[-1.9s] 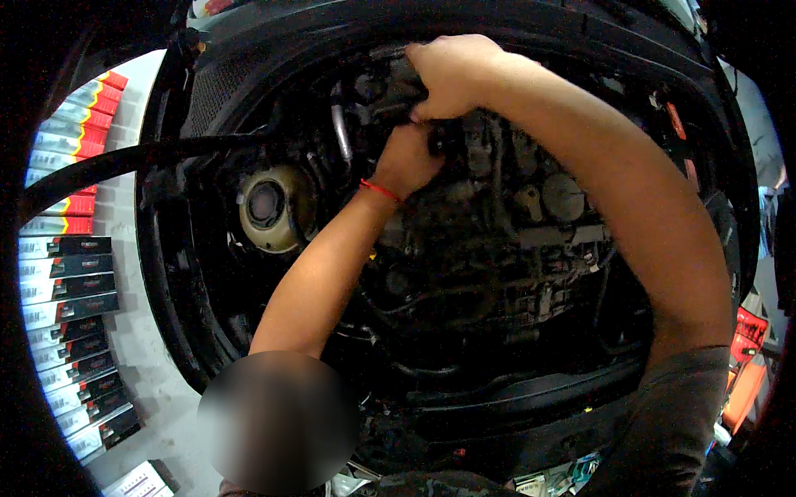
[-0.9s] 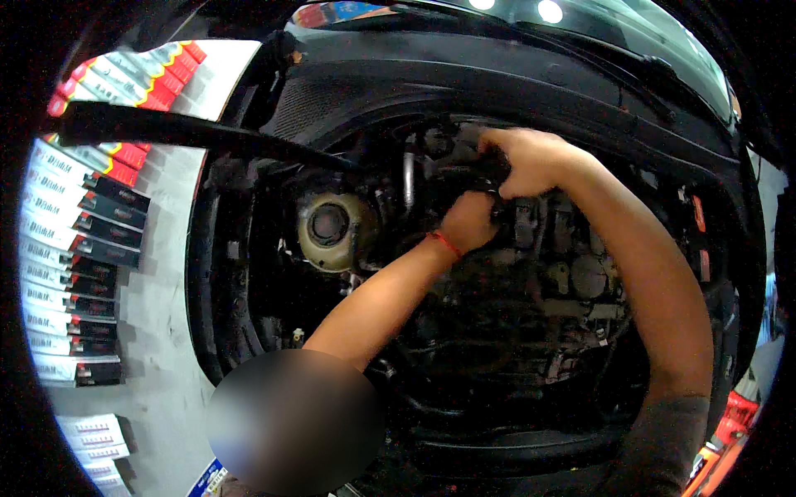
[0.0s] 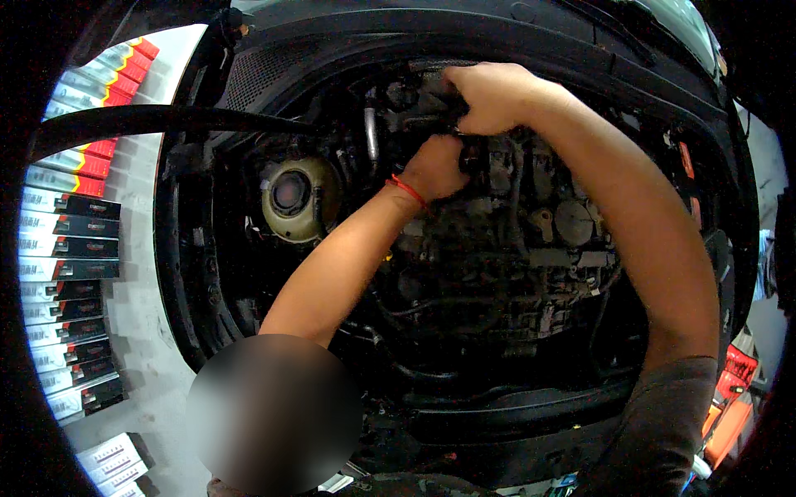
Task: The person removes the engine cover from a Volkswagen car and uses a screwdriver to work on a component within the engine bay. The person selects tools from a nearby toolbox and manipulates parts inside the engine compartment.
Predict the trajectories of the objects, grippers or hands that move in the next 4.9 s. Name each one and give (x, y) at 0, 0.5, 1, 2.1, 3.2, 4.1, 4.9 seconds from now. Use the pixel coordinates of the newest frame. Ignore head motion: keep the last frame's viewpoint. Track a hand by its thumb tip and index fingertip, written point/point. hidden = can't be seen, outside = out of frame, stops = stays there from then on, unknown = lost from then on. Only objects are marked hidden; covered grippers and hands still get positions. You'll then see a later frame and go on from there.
black-handled socket driver with small red ratchet: (456, 114) (456, 117) (454, 116) (572, 94) (539, 228) (521, 265) (527, 125)
left hand: (465, 173)/(465, 157) (465, 168)/(468, 151) (465, 168)/(464, 156) (492, 101)/(500, 90) (393, 3)/(385, 1) outside (461, 334)/(457, 333)
right hand: (469, 122)/(457, 88) (469, 122)/(454, 87) (470, 120)/(460, 91) (601, 103)/(605, 101) (569, 249)/(572, 247) (548, 278)/(551, 274) (518, 146)/(531, 126)

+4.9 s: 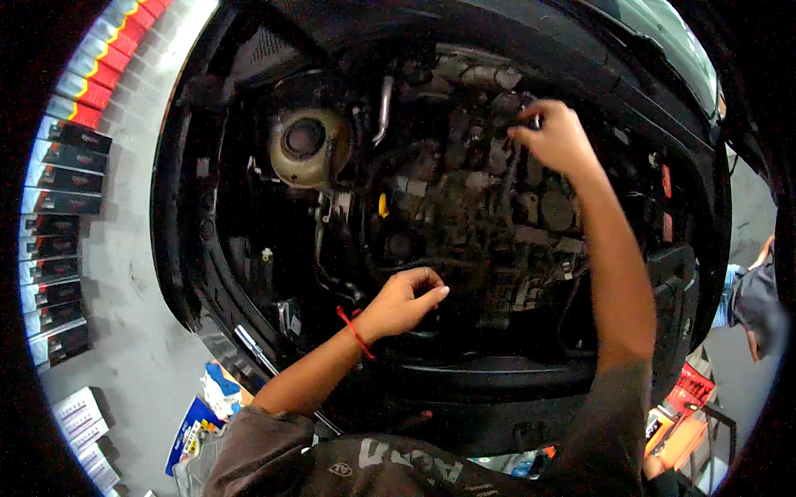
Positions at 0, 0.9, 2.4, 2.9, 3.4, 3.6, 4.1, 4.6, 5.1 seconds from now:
black-handled socket driver with small red ratchet: (525, 117) (553, 113) (539, 179) hidden hidden hidden (524, 99) (514, 90) (504, 96)
left hand: (443, 292)/(438, 293) (465, 123)/(464, 113) (483, 109)/(482, 98) (447, 105)/(448, 95) (461, 104)/(467, 94) (467, 110)/(474, 102) (523, 53)/(536, 78) (507, 75)/(505, 80) (494, 65)/(496, 87)
right hand: (514, 133)/(527, 119) (589, 127)/(580, 132) (563, 184)/(561, 188) (515, 119)/(528, 122) (484, 104)/(503, 102) (482, 111)/(499, 112) (504, 92)/(504, 106) (519, 111)/(529, 101) (494, 128)/(499, 124)

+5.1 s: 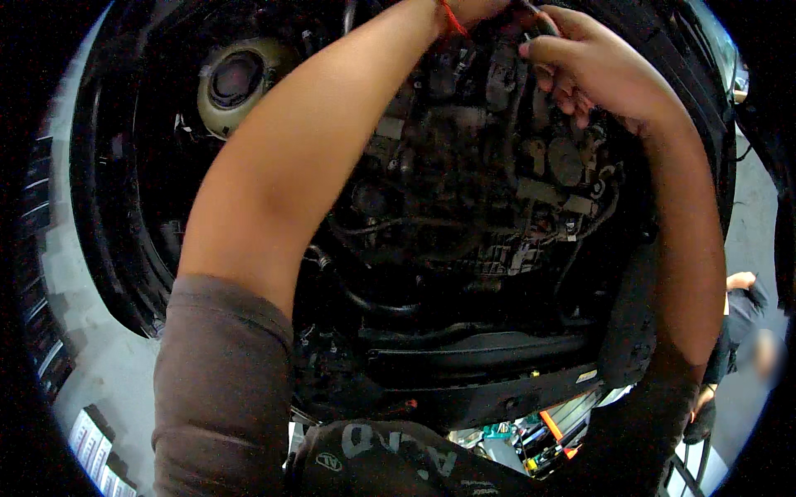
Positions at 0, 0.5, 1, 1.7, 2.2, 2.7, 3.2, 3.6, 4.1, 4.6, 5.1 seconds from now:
black-handled socket driver with small red ratchet: (530, 15) (514, 10) (529, 10) (535, 20) (524, 6) outside (513, 6) (509, 4) (523, 6) stops
left hand: outside/(513, 7) outside/(511, 12) outside/(519, 15) (527, 6)/(523, 12) (521, 39)/(512, 28) (520, 29)/(504, 5) (513, 38)/(491, 15) (520, 38)/(501, 15) (535, 40)/(515, 17) (521, 36)/(506, 9) (517, 36)/(497, 4)
right hand: (521, 49)/(525, 47) (527, 47)/(533, 64) (545, 61)/(543, 63) (550, 62)/(549, 56) (551, 21)/outside (515, 10)/(523, 10) (555, 38)/(545, 28) (538, 37)/(532, 28) (544, 31)/(542, 27) (551, 35)/(534, 12) (531, 21)/(532, 7)

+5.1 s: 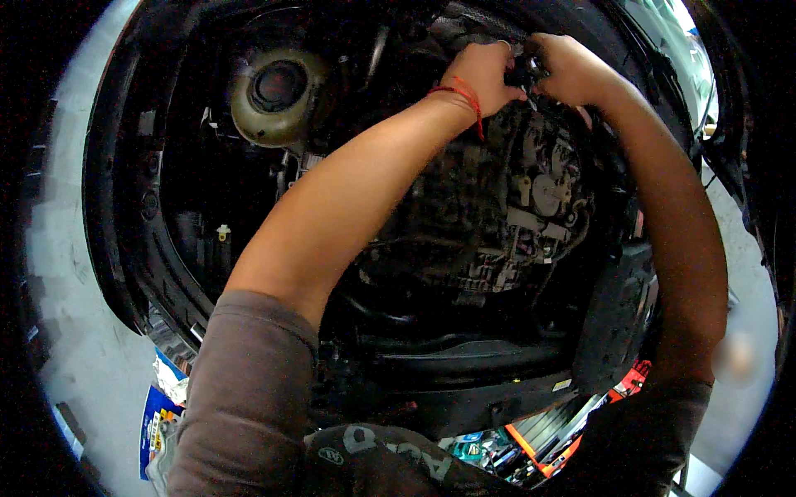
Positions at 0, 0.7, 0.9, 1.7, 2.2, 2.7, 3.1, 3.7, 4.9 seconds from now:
left hand: (519, 90)/(508, 59) (519, 93)/(504, 68) (516, 84)/(503, 63) (414, 123)/(434, 74) (91, 192)/(81, 173) (100, 158)/(100, 152) (102, 160)/(99, 168) (98, 166)/(96, 170) (101, 161)/(98, 169)
right hand: (534, 79)/(536, 66) (554, 82)/(534, 58) (539, 78)/(526, 63) (448, 37)/(464, 34) (438, 17)/(443, 14) (482, 52)/(499, 58) (499, 70)/(516, 67) (482, 74)/(501, 66) (505, 70)/(513, 66)

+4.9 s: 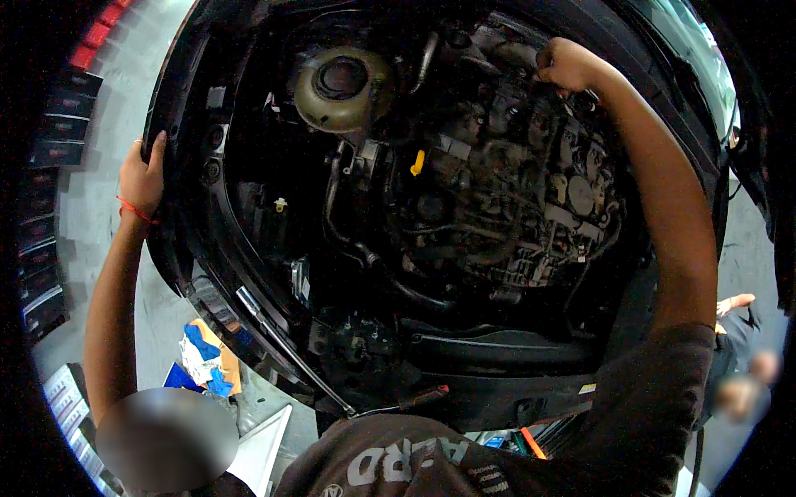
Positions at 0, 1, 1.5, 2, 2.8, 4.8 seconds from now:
black-handled socket driver with small red ratchet: hidden (548, 63) hidden hidden (550, 66) (595, 188)
left hand: (161, 135)/(155, 144) (162, 137)/(157, 146) (159, 140)/(153, 148) (161, 138)/(153, 149) (159, 141)/(151, 145) (510, 115)/(511, 86)
right hand: (538, 77)/(545, 74) (535, 80)/(538, 59) (524, 82)/(531, 62) (533, 84)/(534, 46) (542, 85)/(545, 67) (614, 206)/(618, 189)

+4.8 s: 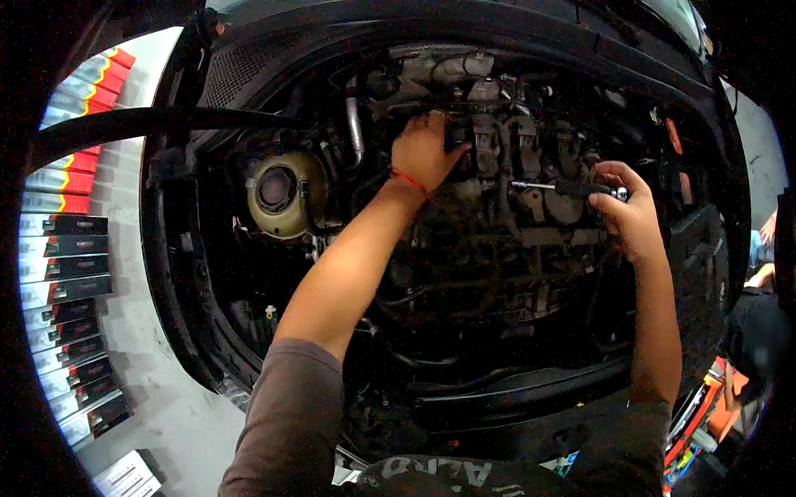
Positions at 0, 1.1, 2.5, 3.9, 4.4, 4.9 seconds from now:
black-handled socket driver with small red ratchet: (567, 188) (585, 238) (576, 246) (529, 444) stops
left hand: (455, 145)/(442, 113) (443, 148)/(419, 139) (415, 13)/(402, 0) (433, 453)/(425, 435) (409, 440)/(398, 427) (293, 382)/(264, 357)
right hand: (595, 201)/(597, 175) (594, 259)/(601, 245) (584, 261)/(594, 242) (549, 430)/(563, 418) (584, 403)/(587, 392) (460, 123)/(447, 103)

